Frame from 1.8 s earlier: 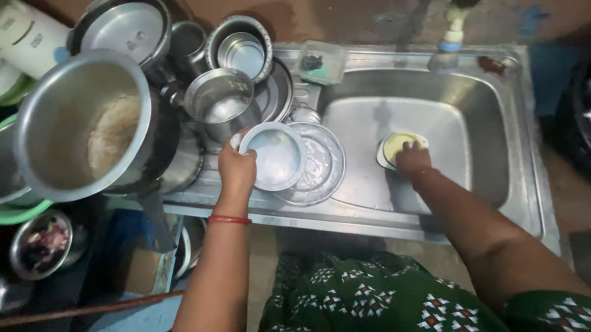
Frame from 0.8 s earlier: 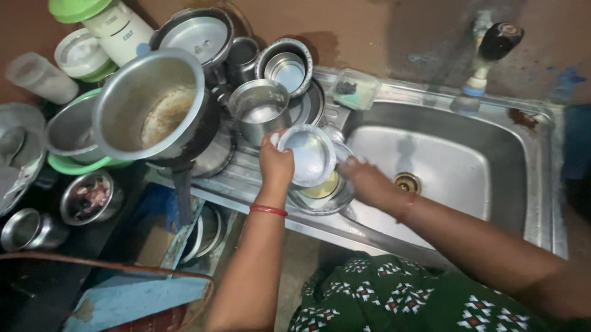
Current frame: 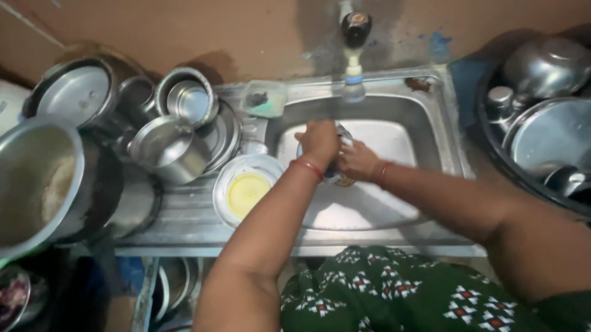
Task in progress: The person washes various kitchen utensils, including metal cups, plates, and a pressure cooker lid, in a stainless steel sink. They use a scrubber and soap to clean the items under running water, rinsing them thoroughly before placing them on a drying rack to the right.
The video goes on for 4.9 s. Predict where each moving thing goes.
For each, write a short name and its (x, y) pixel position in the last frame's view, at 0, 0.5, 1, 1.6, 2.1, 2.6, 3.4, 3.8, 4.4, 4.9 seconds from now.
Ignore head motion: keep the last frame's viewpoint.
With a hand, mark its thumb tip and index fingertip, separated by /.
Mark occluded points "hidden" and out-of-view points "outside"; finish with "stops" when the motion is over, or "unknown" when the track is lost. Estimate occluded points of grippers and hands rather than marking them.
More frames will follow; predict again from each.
small rimmed aluminium bowl: (336, 150) (362, 145) (350, 164) (336, 166) (346, 159) (313, 157) (246, 179) (247, 185) stops
dark soapy scrub pad: hidden hidden (347, 186) (335, 181) (333, 187) (324, 167) (310, 136) (329, 142) (356, 154) (356, 149)
small round steel tin: (188, 101) (188, 101) (188, 101) (188, 101) (188, 101) (188, 101) (188, 101) (188, 101) (181, 94) (181, 84)
left hand: (333, 138)/(336, 133) (351, 149)/(351, 133) (335, 154)/(334, 140) (326, 154)/(315, 148) (334, 153)/(317, 139) (301, 154)/(281, 147) (230, 172)/(218, 166) (201, 98)/(197, 101) (204, 88)/(202, 88) (160, 73)/(167, 67)
right hand: (342, 170)/(335, 158) (339, 179)/(339, 174) (353, 187)/(345, 187) (347, 185)/(333, 161) (338, 192)/(329, 183) (312, 185)/(307, 179) (315, 118)/(298, 123) (325, 137)/(324, 125) (360, 146)/(354, 140) (362, 129)/(351, 132)

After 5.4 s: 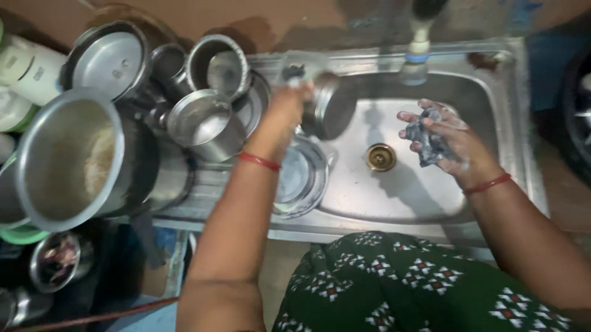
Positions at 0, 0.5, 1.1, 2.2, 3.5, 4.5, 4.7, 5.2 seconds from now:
dark soapy scrub pad: (427, 138) (407, 161) (445, 143) (429, 135) (418, 177) (405, 167) (390, 165) (380, 139)
small round steel tin: (330, 106) (413, 141) (428, 146) (434, 157) (409, 165) (402, 148) (398, 140) (383, 131)
left hand: (312, 82)/(313, 91) (378, 128)/(393, 133) (401, 120)/(417, 128) (415, 117)/(418, 141) (411, 141)/(400, 136) (397, 130)/(383, 120) (391, 126)/(378, 122) (377, 117)/(373, 106)
right hand: (427, 119)/(422, 106) (408, 149)/(412, 131) (441, 140)/(446, 110) (427, 132)/(433, 133) (430, 194)/(411, 188) (407, 188)/(397, 176) (390, 182)/(385, 170) (373, 164)/(374, 136)

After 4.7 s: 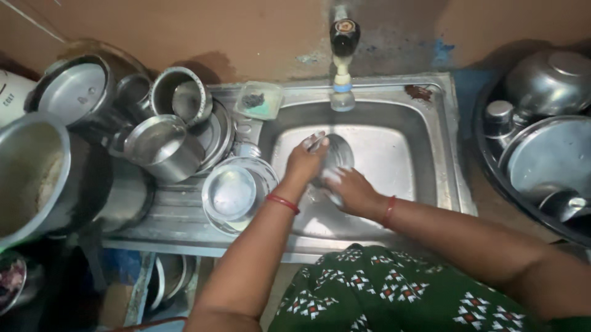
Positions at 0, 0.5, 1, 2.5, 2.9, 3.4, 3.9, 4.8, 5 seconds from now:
dark soapy scrub pad: (331, 180) (321, 156) (290, 147) (254, 94) stops
small round steel tin: (333, 157) (315, 147) (276, 137) (339, 146) (344, 147) (331, 152) (342, 150) (375, 150) (394, 165)
left hand: (326, 144)/(318, 142) (308, 135)/(307, 126) (271, 125)/(267, 121) (319, 131)/(321, 126) (325, 139)/(326, 131) (314, 143)/(315, 136) (321, 140)/(323, 132) (341, 147)/(350, 146) (355, 128)/(362, 129)
right hand: (329, 195)/(324, 184) (311, 178)/(310, 153) (281, 170)/(273, 133) (320, 40)/(339, 28) (366, 90)/(361, 93) (315, 121)/(323, 125) (338, 143)/(337, 146) (406, 144)/(400, 143) (423, 155)/(414, 155)

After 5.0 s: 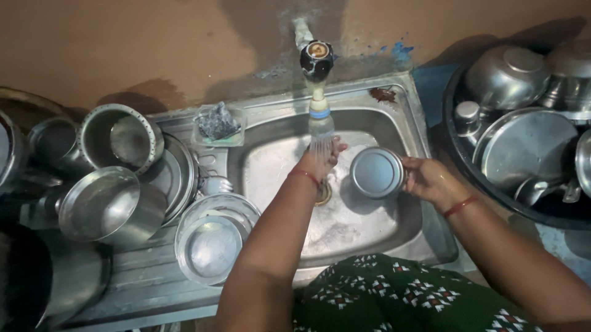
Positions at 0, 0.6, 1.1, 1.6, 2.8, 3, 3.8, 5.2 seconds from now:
small round steel tin: (377, 172) (332, 171) (323, 169) (321, 168) (324, 167) (339, 172) (321, 170) (318, 169)
left hand: (330, 139)/(337, 138) (329, 155)/(326, 163) (308, 147)/(323, 152) (307, 148)/(318, 152) (287, 151)/(313, 150) (312, 151)/(324, 152) (308, 146)/(314, 143) (289, 156)/(313, 161)
right hand: (404, 159)/(394, 159) (333, 151)/(332, 153) (312, 135)/(312, 139) (312, 140)/(313, 143) (329, 144)/(325, 133) (346, 142)/(344, 156) (324, 149)/(316, 147) (312, 164)/(311, 159)

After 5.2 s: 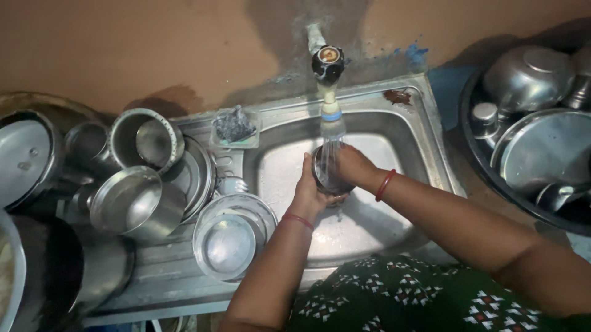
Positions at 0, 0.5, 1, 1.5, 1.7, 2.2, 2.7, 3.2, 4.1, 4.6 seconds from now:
small rimmed aluminium bowl: (227, 243) (227, 243) (232, 237) (217, 199) (276, 169) (333, 149) (325, 153) (334, 166) (330, 185) (347, 166)
small round steel tin: (332, 169) (335, 162) (361, 144) (444, 104) (587, 70) (583, 116) outside stops
left hand: (304, 155)/(327, 160) (305, 164)/(318, 160) (269, 224)/(251, 215) (240, 206)/(229, 181) (274, 178)/(267, 161) (327, 143)/(322, 145) (312, 141)/(316, 143) (326, 154)/(330, 153) (330, 174)/(330, 168) (346, 160)/(346, 157)
right hand: (326, 163)/(325, 159) (344, 160)/(334, 152) (390, 126)/(374, 127) (463, 107)/(463, 87) outside outside (434, 118)/(436, 112) (308, 79)/(323, 43) (330, 131)/(326, 140) (356, 7)/(338, 15)

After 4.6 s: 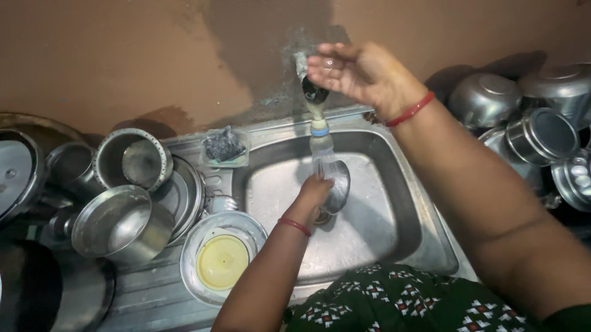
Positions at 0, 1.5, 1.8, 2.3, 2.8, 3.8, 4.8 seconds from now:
small rimmed aluminium bowl: (334, 186) (333, 186) (329, 199) (307, 175) (332, 188) (372, 165) outside
yellow and white plastic lid: (223, 262) (223, 262) (223, 262) (223, 262) (227, 261) (279, 201) (352, 167)
left hand: (333, 181)/(332, 178) (332, 181)/(328, 184) (318, 186)/(316, 185) (259, 205)/(254, 209) (262, 263)/(242, 271) (281, 207)/(269, 198) (339, 160)/(341, 145)
right hand: (339, 45)/(324, 52) (332, 191)/(326, 158) (320, 196)/(326, 194) (303, 158)/(303, 163) (332, 216)/(324, 212) (394, 162)/(378, 162) outside

